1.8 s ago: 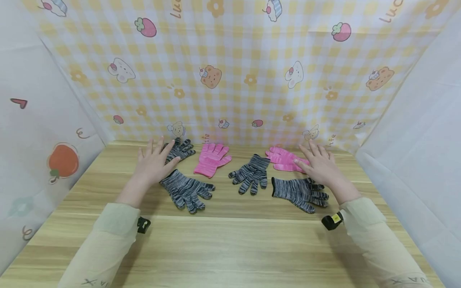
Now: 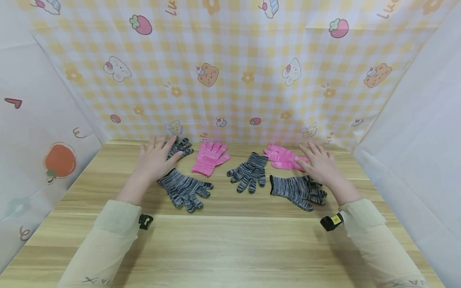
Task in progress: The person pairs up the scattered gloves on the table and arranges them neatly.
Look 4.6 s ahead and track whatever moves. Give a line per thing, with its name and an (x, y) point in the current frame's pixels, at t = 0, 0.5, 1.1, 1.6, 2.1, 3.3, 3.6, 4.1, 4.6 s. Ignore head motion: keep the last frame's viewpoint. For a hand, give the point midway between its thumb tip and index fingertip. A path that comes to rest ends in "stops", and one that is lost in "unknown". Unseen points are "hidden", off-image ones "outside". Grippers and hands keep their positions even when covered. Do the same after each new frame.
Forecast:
left hand: (175, 143) (182, 142) (197, 148) (207, 150) (219, 153) (232, 157) (233, 158) (234, 159) (235, 161)
right hand: (296, 151) (289, 150) (281, 152) (275, 155) (269, 156) (264, 154) (264, 154) stops

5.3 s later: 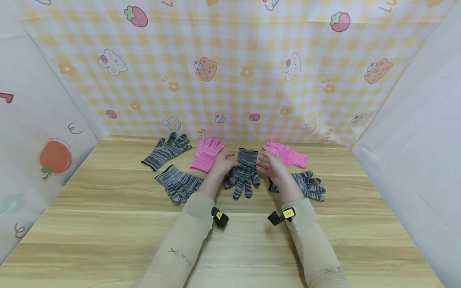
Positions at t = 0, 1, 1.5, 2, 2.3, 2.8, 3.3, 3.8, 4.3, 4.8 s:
gray and black knit glove: (245, 171) (246, 170) (246, 169) (248, 168) (248, 168) (246, 171) (247, 183) (245, 197) (245, 204) (243, 209)
left hand: (235, 158) (238, 159) (239, 160) (238, 161) (238, 163) (235, 170) (234, 180) (234, 191) (234, 200) (231, 210)
right hand: (261, 152) (263, 152) (263, 159) (262, 169) (259, 175) (252, 180) (246, 188) (244, 191) (248, 191) (249, 194)

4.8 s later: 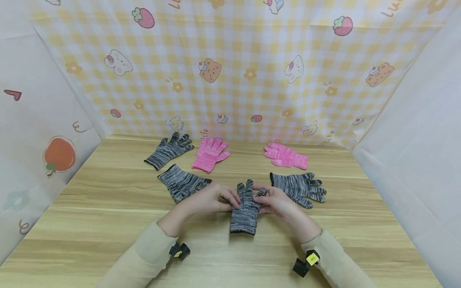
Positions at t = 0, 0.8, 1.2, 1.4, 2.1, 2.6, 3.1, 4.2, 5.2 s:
left hand: (234, 209) (233, 221) (230, 223) (229, 224) (229, 222) (229, 221) (228, 224) (234, 201) (250, 176)
right hand: (251, 194) (251, 199) (252, 203) (253, 203) (255, 198) (247, 209) (248, 213) (251, 205) (276, 182)

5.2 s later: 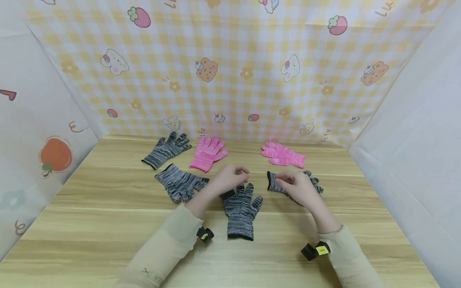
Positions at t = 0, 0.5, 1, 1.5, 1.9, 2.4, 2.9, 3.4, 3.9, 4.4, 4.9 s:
gray and black knit glove: (282, 184) (282, 184) (282, 184) (282, 184) (282, 184) (296, 185) (298, 185) (298, 186) (299, 187) (298, 188) (294, 186)
left hand: (247, 175) (255, 170) (258, 168) (262, 168) (266, 170) (268, 170) (268, 171) (270, 173) (274, 175) stops
right hand: (273, 180) (289, 173) (299, 170) (310, 169) (318, 172) (317, 176) (314, 180) (313, 181) (312, 179) (310, 176) (308, 174)

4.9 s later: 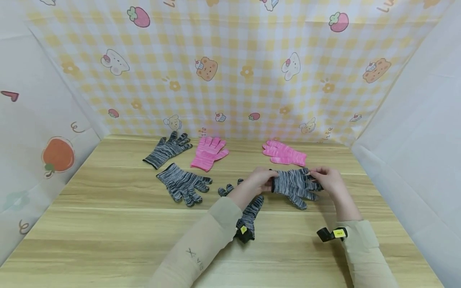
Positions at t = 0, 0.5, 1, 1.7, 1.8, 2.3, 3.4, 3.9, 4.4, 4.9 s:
gray and black knit glove: (294, 186) (288, 182) (283, 182) (276, 180) (275, 178) (268, 175) (255, 172) (256, 178) (258, 183) (259, 187)
left hand: (277, 175) (275, 172) (269, 171) (260, 168) (257, 167) (251, 165) (238, 168) (239, 175) (241, 182) (243, 186)
right hand: (309, 173) (305, 171) (297, 172) (290, 171) (290, 172) (285, 174) (274, 174) (270, 177) stops

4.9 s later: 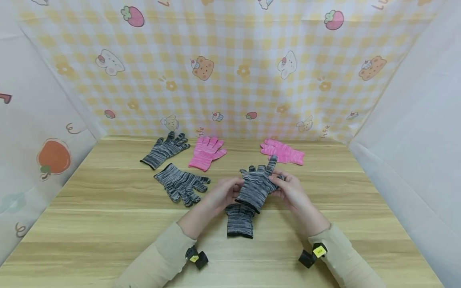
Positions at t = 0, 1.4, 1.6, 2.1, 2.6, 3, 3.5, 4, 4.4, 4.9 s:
gray and black knit glove: (257, 186) (249, 194) (247, 197) (243, 203) (242, 204) stops
left hand: (241, 185) (232, 185) (229, 188) (226, 194) (225, 197) (225, 200) (226, 204) stops
right hand: (268, 175) (260, 183) (257, 186) (252, 191) (251, 192) (249, 193) (248, 194) (248, 195) (250, 195) (254, 194)

